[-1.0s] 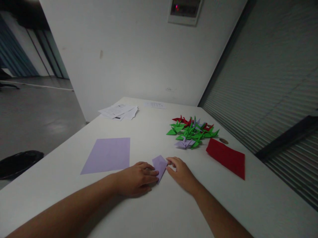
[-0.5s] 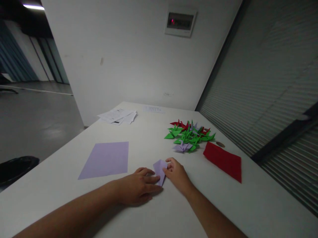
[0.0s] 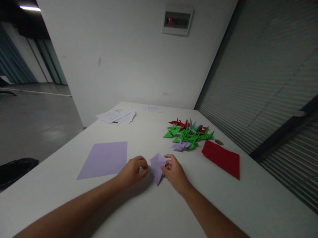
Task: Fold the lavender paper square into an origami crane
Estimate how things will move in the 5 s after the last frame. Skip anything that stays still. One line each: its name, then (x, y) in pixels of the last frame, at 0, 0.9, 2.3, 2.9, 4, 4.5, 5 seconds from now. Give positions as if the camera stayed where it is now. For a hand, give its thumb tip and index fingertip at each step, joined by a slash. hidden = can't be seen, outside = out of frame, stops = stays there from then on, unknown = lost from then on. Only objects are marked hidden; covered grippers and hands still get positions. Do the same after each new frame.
partly folded lavender origami paper: (158, 167) (152, 160) (159, 163) (159, 167) (157, 174) stops
left hand: (147, 171)/(148, 172) (156, 173)/(154, 163) (157, 182)/(151, 176) (156, 188)/(153, 182) (155, 169)/(150, 166) (154, 167)/(149, 164) (151, 164)/(146, 163)
right hand: (161, 167)/(163, 158) (156, 164)/(162, 156) (155, 163)/(156, 165) (159, 161)/(158, 165) (154, 166)/(154, 169) (151, 169)/(151, 167) (153, 168)/(153, 169)

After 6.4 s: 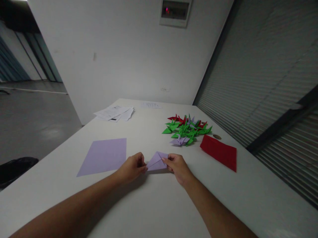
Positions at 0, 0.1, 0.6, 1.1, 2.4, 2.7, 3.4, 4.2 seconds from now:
partly folded lavender origami paper: (158, 162) (158, 162) (157, 167) (155, 170) (157, 163) (156, 166) (157, 170) (155, 172)
left hand: (148, 168)/(142, 165) (146, 168)/(142, 165) (147, 173)/(151, 176) (150, 177)/(150, 177) (147, 181)/(143, 183) unknown
right hand: (161, 158)/(167, 163) (161, 159)/(167, 163) (162, 166)/(164, 163) (154, 172)/(150, 162) (162, 166)/(159, 161) (164, 166)/(162, 167) (166, 170)/(160, 173) (168, 171)/(160, 170)

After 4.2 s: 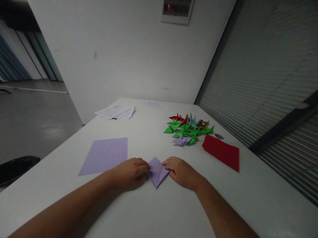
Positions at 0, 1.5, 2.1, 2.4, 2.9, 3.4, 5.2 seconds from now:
partly folded lavender origami paper: (157, 172) (156, 172) (156, 173) (157, 173) (159, 174) (164, 175) (157, 168)
left hand: (144, 178)/(149, 175) (144, 173)/(149, 173) (147, 169)/(151, 170) (147, 169)/(150, 171) (149, 177)/(149, 177) (150, 198)/(158, 187) (149, 176)/(152, 158)
right hand: (170, 171)/(161, 170) (162, 179)/(160, 169) (165, 172)/(159, 166) (166, 170)/(159, 163) (166, 168)/(161, 168) (170, 164)/(167, 160) (165, 172)/(162, 169)

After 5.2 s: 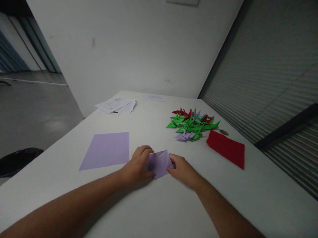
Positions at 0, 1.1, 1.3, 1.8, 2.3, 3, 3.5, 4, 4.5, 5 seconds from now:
left hand: (151, 172)/(155, 154) (145, 168)/(154, 151) (143, 167)/(152, 151) (145, 169)/(153, 155) (146, 169)/(153, 157) (144, 169)/(155, 162) (146, 169)/(154, 164) (147, 172)/(155, 166) (146, 171)/(156, 168) (148, 172)/(154, 171)
right hand: (168, 169)/(165, 166) (168, 174)/(161, 163) (168, 173)/(162, 164) (168, 174)/(161, 162) (168, 174)/(160, 163) (170, 173)/(161, 163) (171, 174)/(161, 166) (171, 175)/(158, 165) (167, 178)/(155, 165) (170, 177)/(155, 166)

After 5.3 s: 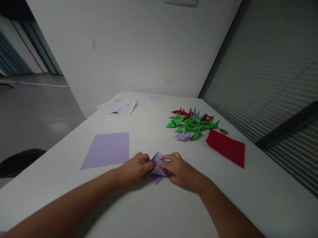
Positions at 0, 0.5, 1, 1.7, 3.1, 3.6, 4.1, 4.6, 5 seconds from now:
partly folded lavender origami paper: (157, 169) (157, 169) (154, 169) (155, 160) (151, 159) (150, 158) (157, 163) (160, 166) (161, 165)
left hand: (146, 171)/(152, 170) (147, 173)/(154, 168) (145, 167)/(152, 161) (142, 160)/(149, 156) (149, 160)/(144, 149) (151, 156)/(145, 149) (152, 160)/(150, 155) (154, 168)/(154, 151) (156, 166)/(163, 156)
right hand: (170, 175)/(159, 170) (171, 177)/(159, 171) (163, 180)/(160, 180) (161, 174)/(158, 177) (162, 158)/(159, 157) (160, 159)/(157, 167) (160, 159)/(163, 151) (168, 159)/(165, 153) (173, 158)/(166, 153)

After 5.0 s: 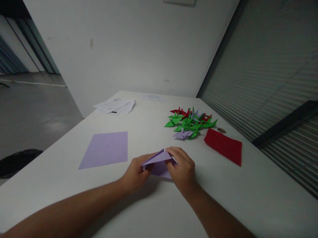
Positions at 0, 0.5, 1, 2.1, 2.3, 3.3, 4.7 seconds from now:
partly folded lavender origami paper: (159, 163) (159, 163) (159, 163) (153, 158) (152, 158) (150, 156) (156, 170)
left hand: (154, 164)/(162, 154) (154, 165)/(161, 153) (155, 166)/(164, 156) (150, 156)/(152, 150) (150, 155)/(152, 149) (153, 155)/(154, 149) (153, 155)/(156, 156)
right hand: (171, 156)/(164, 151) (173, 157)/(163, 152) (173, 157)/(163, 152) (164, 158)/(156, 149) (163, 158)/(155, 148) (159, 162)/(154, 149) (159, 156)/(160, 162)

